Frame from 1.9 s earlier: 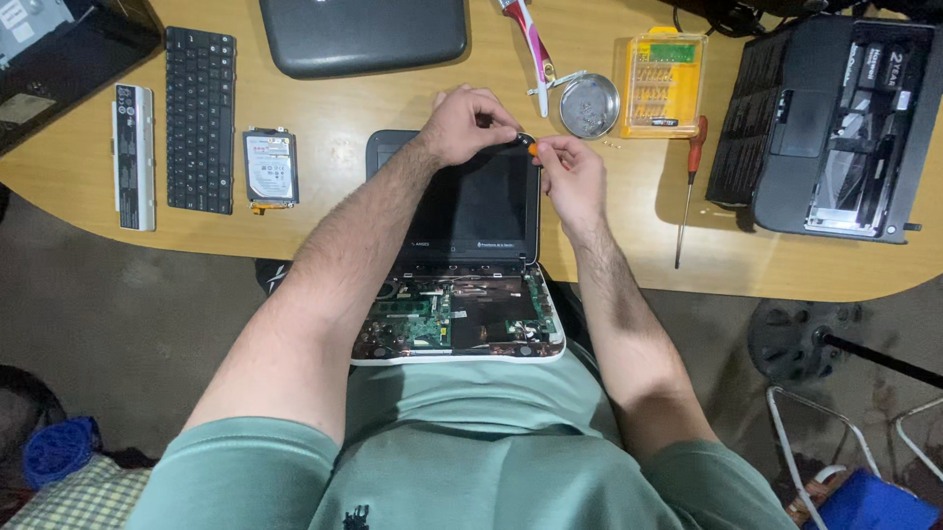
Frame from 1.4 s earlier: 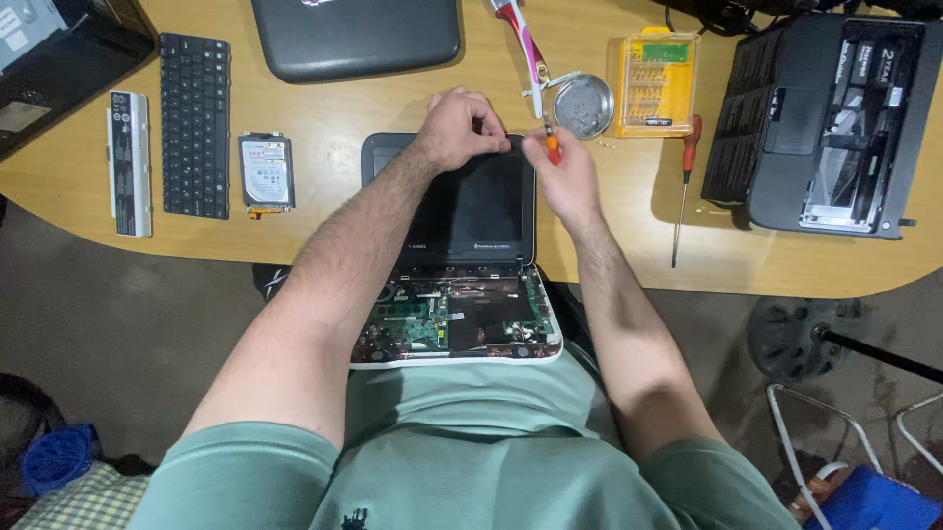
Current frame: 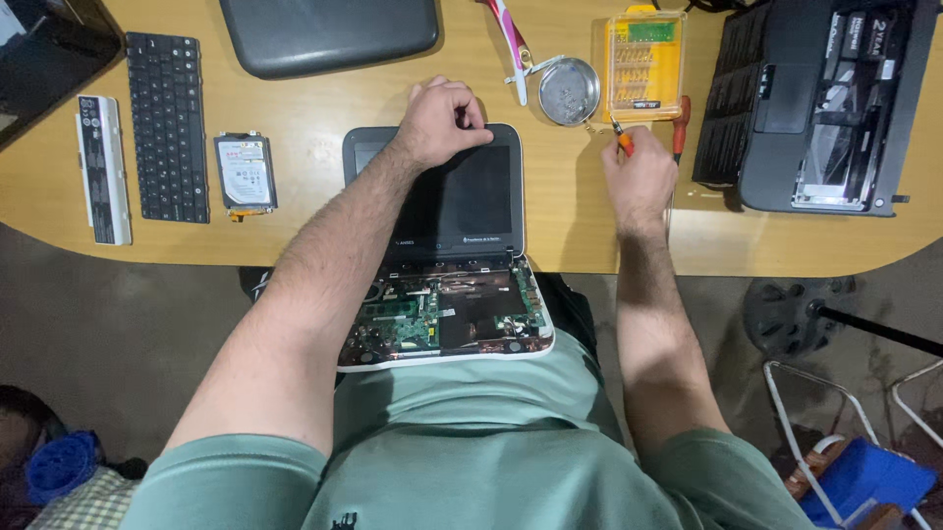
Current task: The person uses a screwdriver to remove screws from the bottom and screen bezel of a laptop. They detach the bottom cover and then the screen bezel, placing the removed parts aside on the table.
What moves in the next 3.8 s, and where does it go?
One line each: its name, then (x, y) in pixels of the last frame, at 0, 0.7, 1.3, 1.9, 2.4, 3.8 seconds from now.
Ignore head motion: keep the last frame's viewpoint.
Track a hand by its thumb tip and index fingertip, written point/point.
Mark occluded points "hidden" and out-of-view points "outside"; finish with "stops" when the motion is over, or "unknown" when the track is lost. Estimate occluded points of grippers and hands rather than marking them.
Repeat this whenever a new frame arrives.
small opened laptop with exposed motherboard: (439, 256) (440, 255) (441, 255) (441, 255) (436, 249) (404, 213)
orange-handled screwdriver: (623, 140) (628, 145) (626, 142) (628, 149) (607, 186) (511, 171)
left hand: (494, 137)/(475, 130) (495, 137)/(476, 129) (495, 137)/(476, 129) (494, 135)/(476, 127) (370, 120)/(368, 110) (315, 193)/(306, 167)
right hand: (616, 140)/(625, 141) (613, 139)/(620, 137) (612, 132)/(618, 132) (616, 139)/(623, 134) (601, 187)/(609, 168) (517, 178)/(503, 184)

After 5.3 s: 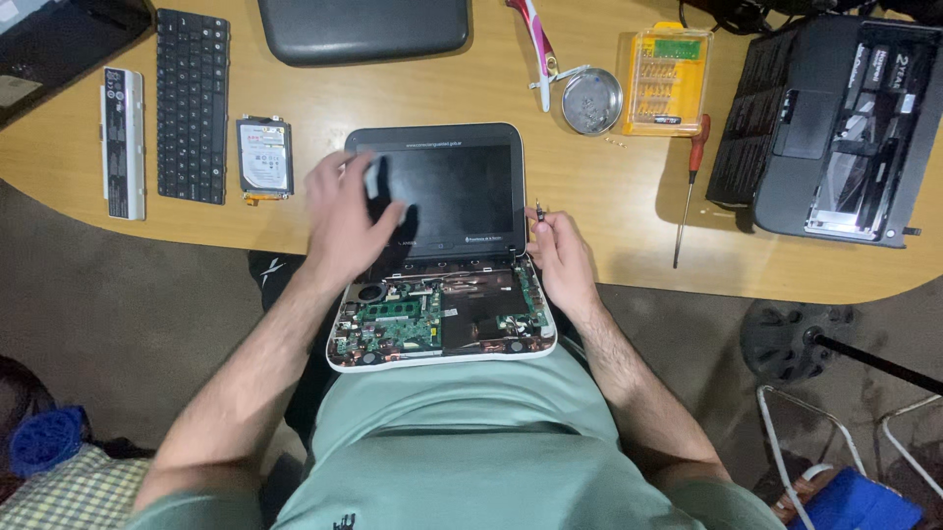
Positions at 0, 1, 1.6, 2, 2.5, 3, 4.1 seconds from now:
orange-handled screwdriver: (541, 216) (568, 168) (553, 137) (561, 157) (562, 152) (557, 141) (558, 140)
pink and white toothbrush: (538, 53) (538, 53) (538, 53) (538, 53) (538, 53) (534, 50) (510, 52)
left hand: (404, 205)/(375, 152) (499, 151)/(516, 127) (499, 151)/(510, 127) (499, 151)/(512, 127) (499, 156)/(508, 130) (497, 150)/(510, 128) (499, 148)/(512, 114)
right hand: (545, 224)/(535, 228) (554, 168)/(574, 151) (555, 117)/(536, 116) (568, 135)/(549, 120) (572, 133)/(552, 122) (562, 120)/(548, 107) (545, 132)/(555, 130)

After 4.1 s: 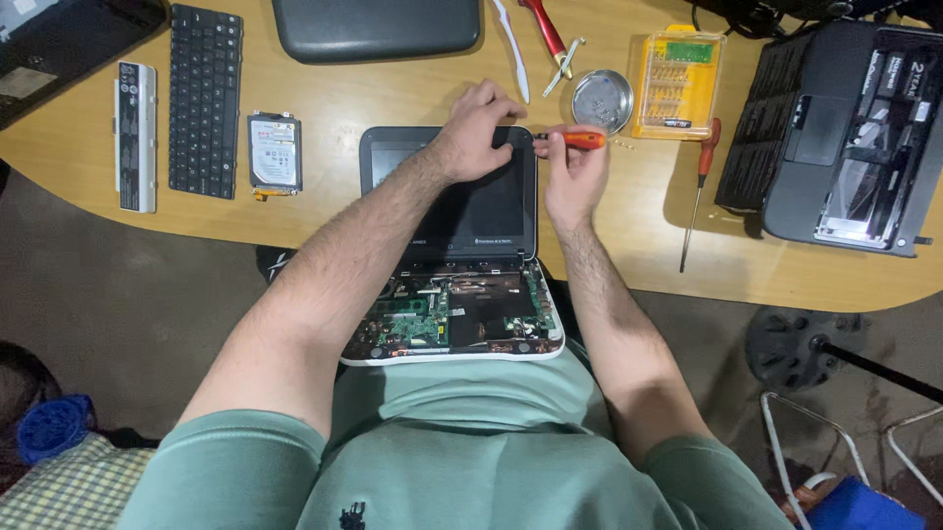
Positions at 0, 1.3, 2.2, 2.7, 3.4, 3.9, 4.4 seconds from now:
orange-handled screwdriver: (570, 140) (571, 138) (564, 125) (565, 109) (558, 121) (555, 121) (538, 96)
left hand: (509, 147)/(523, 113) (514, 146)/(520, 125) (514, 148)/(520, 124) (513, 148)/(519, 125) (514, 145)/(520, 125) (513, 146)/(520, 125) (485, 144)/(489, 114)
right hand: (557, 132)/(567, 129) (559, 124)/(574, 134) (542, 122)/(552, 123) (544, 107)/(554, 116) (535, 122)/(550, 126) (532, 120)/(549, 127) (512, 97)/(519, 106)

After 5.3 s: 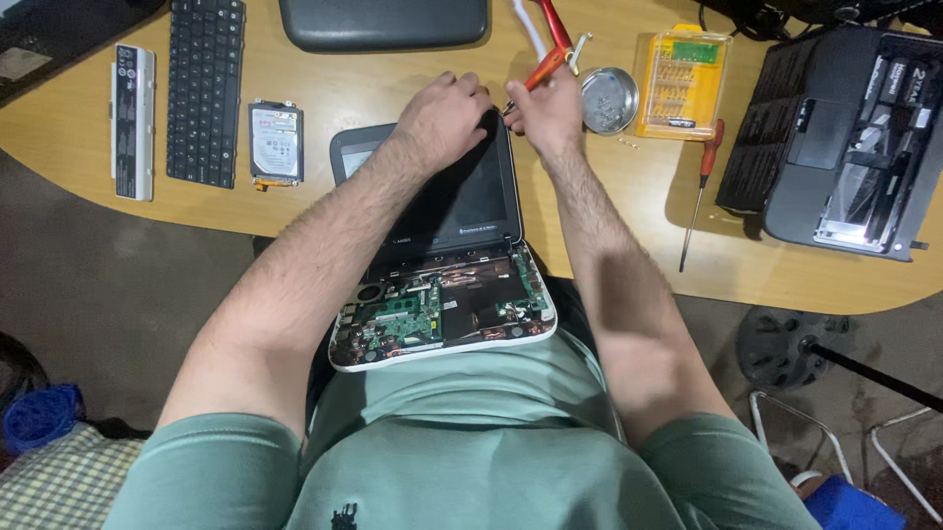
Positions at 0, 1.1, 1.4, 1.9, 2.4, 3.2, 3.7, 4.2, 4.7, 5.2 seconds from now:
orange-handled screwdriver: (538, 75) (534, 74) (529, 70) (530, 74) (526, 71) (527, 72) (527, 74) (539, 97) (555, 103) (546, 127)
left hand: (484, 136)/(478, 107) (483, 138)/(483, 106) (480, 138)/(488, 110) (479, 99)/(483, 108) (475, 102)/(471, 106) (474, 109)/(466, 101) (468, 122)/(480, 108) (472, 134)/(476, 109) (480, 138)/(489, 113) (479, 138)/(492, 112)
right hand: (510, 82)/(538, 67) (508, 85)/(547, 48) (508, 81)/(535, 51) (508, 80)/(546, 48) (500, 86)/(518, 80) (497, 88)/(515, 81) (499, 86)/(519, 77) (510, 103)/(532, 96) (524, 109)/(543, 105) (515, 122)/(542, 125)

